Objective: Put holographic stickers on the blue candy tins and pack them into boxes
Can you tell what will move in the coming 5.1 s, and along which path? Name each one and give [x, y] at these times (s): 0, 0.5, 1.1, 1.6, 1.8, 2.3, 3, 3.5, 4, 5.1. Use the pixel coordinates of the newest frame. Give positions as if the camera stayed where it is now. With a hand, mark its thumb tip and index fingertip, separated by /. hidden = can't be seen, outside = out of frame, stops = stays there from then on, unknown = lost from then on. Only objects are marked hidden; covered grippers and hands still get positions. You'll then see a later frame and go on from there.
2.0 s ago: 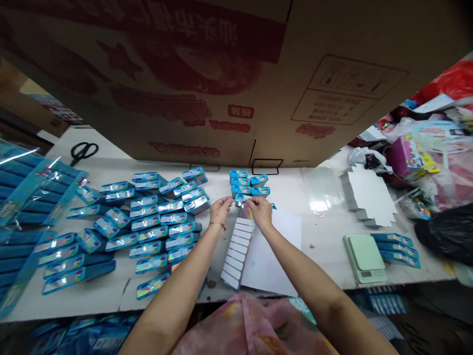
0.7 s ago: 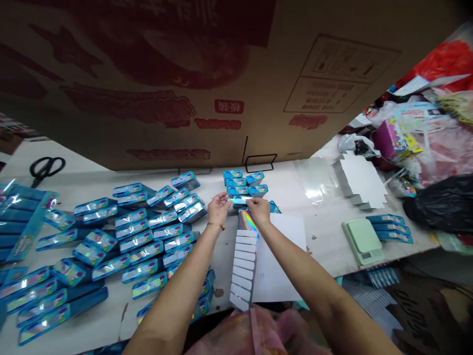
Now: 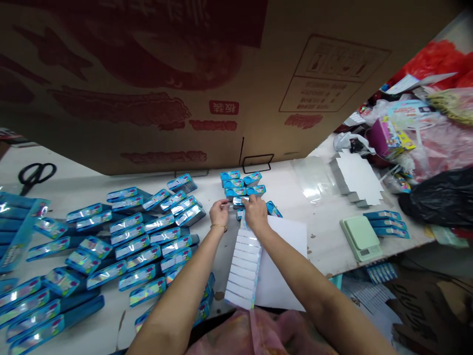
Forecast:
white sticker backing sheet: [266, 264] [272, 277] [275, 277] [257, 256] [245, 255] [245, 255] [245, 255] [245, 255] [245, 255] [261, 259]
small holographic sticker: hidden hidden hidden [270, 227] [256, 213] [228, 191] [230, 190] [230, 191] [231, 192] hidden
left hand: [231, 204]/[230, 200] [252, 247]/[245, 234] [287, 261]/[287, 252] [256, 236]/[255, 227] [238, 216]/[243, 212] [225, 195]/[221, 189] [224, 190]/[221, 186] [221, 193]/[222, 193] [225, 199]/[226, 192] [250, 239]/[247, 220]
right hand: [248, 203]/[243, 198] [268, 224]/[265, 213] [289, 250]/[275, 246] [297, 238]/[292, 240] [267, 209]/[264, 209] [237, 189]/[235, 191] [239, 189]/[237, 192] [240, 193]/[236, 189] [242, 194]/[236, 191] [266, 230]/[259, 214]

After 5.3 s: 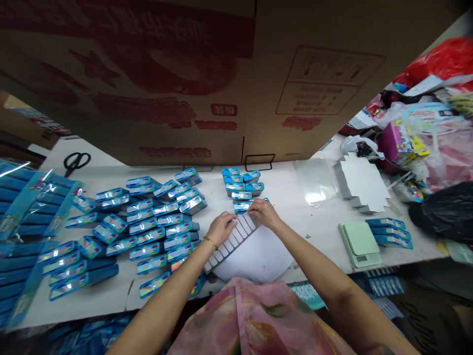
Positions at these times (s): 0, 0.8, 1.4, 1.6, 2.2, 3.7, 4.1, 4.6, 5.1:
white sticker backing sheet: [251, 251] [248, 240] [236, 235] [236, 235] [236, 235] [254, 238] [249, 238] [240, 235] [240, 235]
small holographic sticker: hidden [236, 201] [220, 180] [222, 176] [226, 176] [235, 176] [235, 176] hidden hidden
small holographic sticker: hidden hidden hidden hidden hidden hidden [248, 189] [223, 169] [223, 166]
left hand: [238, 223]/[241, 218] [223, 207]/[224, 212] [222, 182]/[219, 179] [221, 179]/[218, 174] [221, 180]/[220, 177] [248, 200]/[246, 203] [243, 200]/[244, 203] [217, 167]/[217, 169] [216, 163]/[216, 166]
right hand: [250, 212]/[246, 211] [234, 200]/[232, 201] [228, 179]/[230, 180] [230, 177]/[231, 178] [235, 177]/[233, 176] [257, 200]/[250, 198] [248, 182]/[246, 185] [229, 167]/[230, 169] [227, 163]/[228, 165]

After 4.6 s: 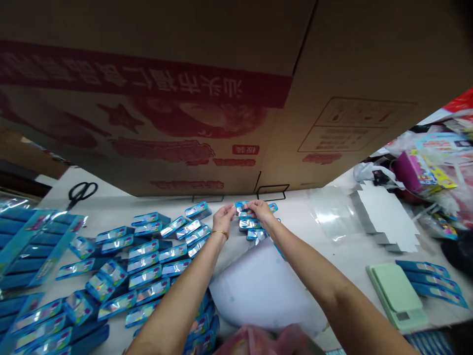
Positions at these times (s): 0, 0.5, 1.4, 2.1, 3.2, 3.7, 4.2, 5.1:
white sticker backing sheet: [262, 289] [262, 289] [262, 289] [255, 293] outside outside stops
bunch of blue candy tins: [250, 222] [250, 222] [250, 222] [255, 222] hidden hidden [281, 295] [231, 281]
small holographic sticker: [241, 207] [240, 205] [241, 204] [249, 202] hidden hidden hidden hidden
left hand: [234, 205]/[233, 206] [232, 201]/[232, 202] [234, 212]/[237, 204] [251, 213]/[244, 199] unknown
right hand: [247, 204]/[247, 206] [245, 201]/[246, 202] [249, 208]/[245, 204] [253, 275]/[251, 251] outside outside outside outside

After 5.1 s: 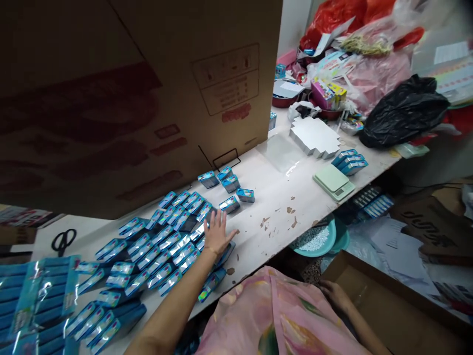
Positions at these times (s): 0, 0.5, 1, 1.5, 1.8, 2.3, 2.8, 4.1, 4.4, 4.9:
holographic sticker sheet: outside outside outside outside outside outside outside [379, 220] [390, 184] [415, 200]
holographic sticker sheet: hidden hidden hidden hidden hidden hidden outside [423, 227] [435, 220] [456, 207]
bunch of blue candy tins: [207, 227] [204, 224] hidden hidden hidden hidden hidden [261, 268] stops
left hand: [237, 228]/[227, 211] [219, 219]/[215, 212] [284, 223]/[283, 219] [373, 198]/[374, 194] [380, 175]/[377, 164] unknown

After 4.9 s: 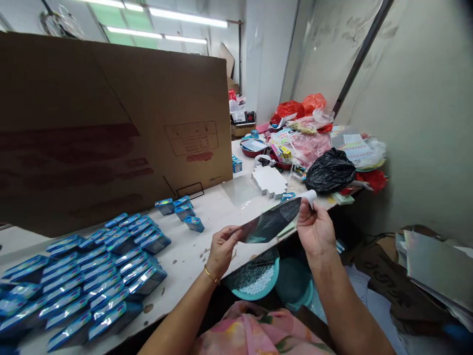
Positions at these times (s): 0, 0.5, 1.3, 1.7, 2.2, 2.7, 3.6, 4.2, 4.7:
holographic sticker sheet: [269, 223] [220, 274] [115, 274] [115, 260] [160, 231] [154, 234] [177, 232] [165, 232] [175, 232]
holographic sticker sheet: [271, 224] [221, 274] [107, 273] [110, 258] [158, 227] [150, 230] [172, 228] [164, 230] [173, 228]
left hand: [242, 231]/[244, 229] [207, 242]/[210, 244] [95, 247]/[106, 237] [99, 239]/[109, 229] [144, 216]/[150, 216] [137, 218]/[142, 221] [145, 222]/[153, 216] [146, 222]/[150, 227] [159, 218]/[164, 223]
right hand: [317, 200]/[311, 197] [215, 244]/[212, 230] [112, 240]/[112, 241] [117, 232]/[122, 233] [160, 210]/[163, 214] [154, 216]/[159, 213] [151, 225]/[174, 224] [171, 223]/[191, 216] [167, 225]/[181, 215]

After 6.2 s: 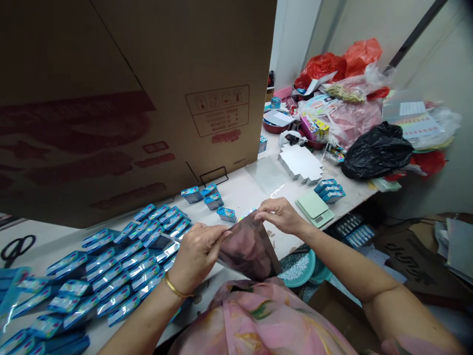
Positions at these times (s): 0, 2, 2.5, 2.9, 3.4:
holographic sticker sheet: [248, 248] [266, 215] [253, 211] [247, 226] [239, 241]
holographic sticker sheet: [251, 248] [277, 219] [335, 165] [316, 162] [316, 162]
left hand: [230, 234]/[233, 235] [241, 208]/[237, 210] [235, 209]/[231, 218] [235, 217]/[236, 220] [217, 226]/[218, 220]
right hand: [254, 216]/[253, 220] [312, 207]/[312, 218] [369, 151]/[353, 160] [245, 200]/[240, 193] [223, 216]/[228, 218]

